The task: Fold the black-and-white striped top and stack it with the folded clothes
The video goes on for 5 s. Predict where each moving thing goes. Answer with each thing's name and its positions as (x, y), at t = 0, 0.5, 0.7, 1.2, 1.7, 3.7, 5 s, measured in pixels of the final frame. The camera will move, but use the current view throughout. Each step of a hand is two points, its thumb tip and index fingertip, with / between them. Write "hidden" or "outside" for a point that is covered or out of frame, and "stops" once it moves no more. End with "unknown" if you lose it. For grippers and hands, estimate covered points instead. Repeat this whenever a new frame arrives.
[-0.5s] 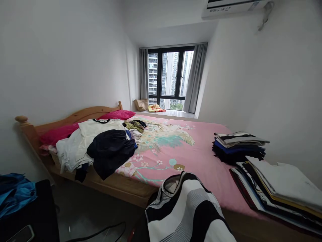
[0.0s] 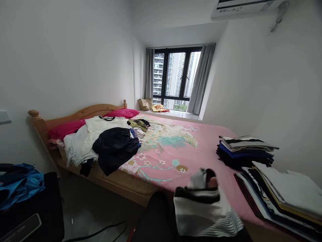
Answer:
black-and-white striped top: hidden (204, 224) (216, 233) outside outside (217, 230) (234, 204)

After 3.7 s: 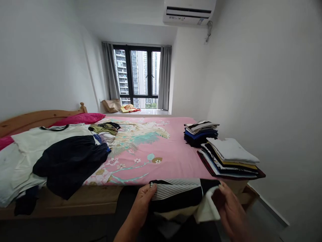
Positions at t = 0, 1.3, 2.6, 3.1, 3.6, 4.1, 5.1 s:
black-and-white striped top: (181, 200) (191, 174) (164, 163) (161, 169) (164, 173) (165, 180) hidden
left hand: (156, 182)/(160, 185) (168, 217)/(170, 202) (137, 127)/(135, 121) (148, 204)/(146, 196) (144, 196)/(146, 193) (119, 218)/(120, 209) unknown
right hand: (218, 184)/(217, 183) (228, 136)/(224, 130) (202, 127)/(202, 124) (181, 185)/(177, 176) (200, 192)/(201, 191) (217, 206)/(217, 202) unknown

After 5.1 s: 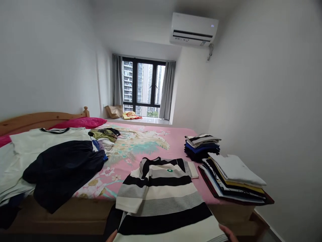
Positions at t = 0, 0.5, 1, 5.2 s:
black-and-white striped top: hidden hidden (172, 168) (159, 166)

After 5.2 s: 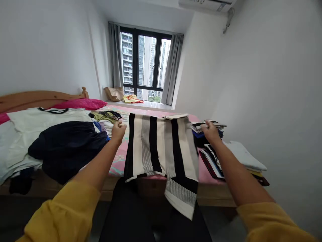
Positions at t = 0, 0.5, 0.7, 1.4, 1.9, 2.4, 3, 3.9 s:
black-and-white striped top: (161, 149) (160, 158) (160, 158) (159, 163) (160, 163) (159, 163) (156, 162) hidden
left hand: (126, 132)/(123, 129) (126, 180)/(126, 182) (130, 177)/(128, 181) (124, 189)/(119, 192) (124, 191)/(121, 193) (126, 190)/(121, 195) (124, 189)/(121, 199) unknown
right hand: (202, 126)/(205, 122) (191, 195)/(193, 193) (193, 184)/(191, 187) (199, 192)/(197, 193) (200, 196)/(198, 198) (202, 188)/(201, 186) (176, 166)/(175, 160) (204, 176)/(205, 176)

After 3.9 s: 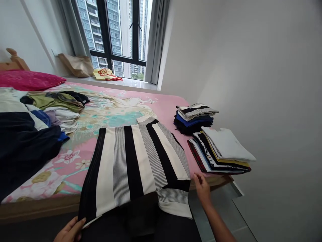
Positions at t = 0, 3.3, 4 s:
right hand: (194, 174)/(194, 172) (182, 156)/(184, 160) (181, 156)/(183, 159)

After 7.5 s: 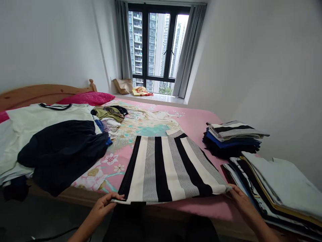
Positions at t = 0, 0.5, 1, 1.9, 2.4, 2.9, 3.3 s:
black-and-white striped top: (169, 168) (170, 168) (170, 170) (173, 163) (169, 158) stops
left hand: (118, 200)/(122, 198) (122, 202)/(125, 198) (122, 204)/(124, 200) (124, 175)/(126, 170) (135, 163)/(133, 159) (133, 170)/(131, 167) (131, 175)/(126, 178)
right hand: (227, 187)/(224, 185) (223, 194)/(214, 192) (230, 209)/(227, 208) (227, 178)/(222, 181) (220, 172)/(222, 172) (212, 176)/(217, 179) (217, 181)/(220, 184)

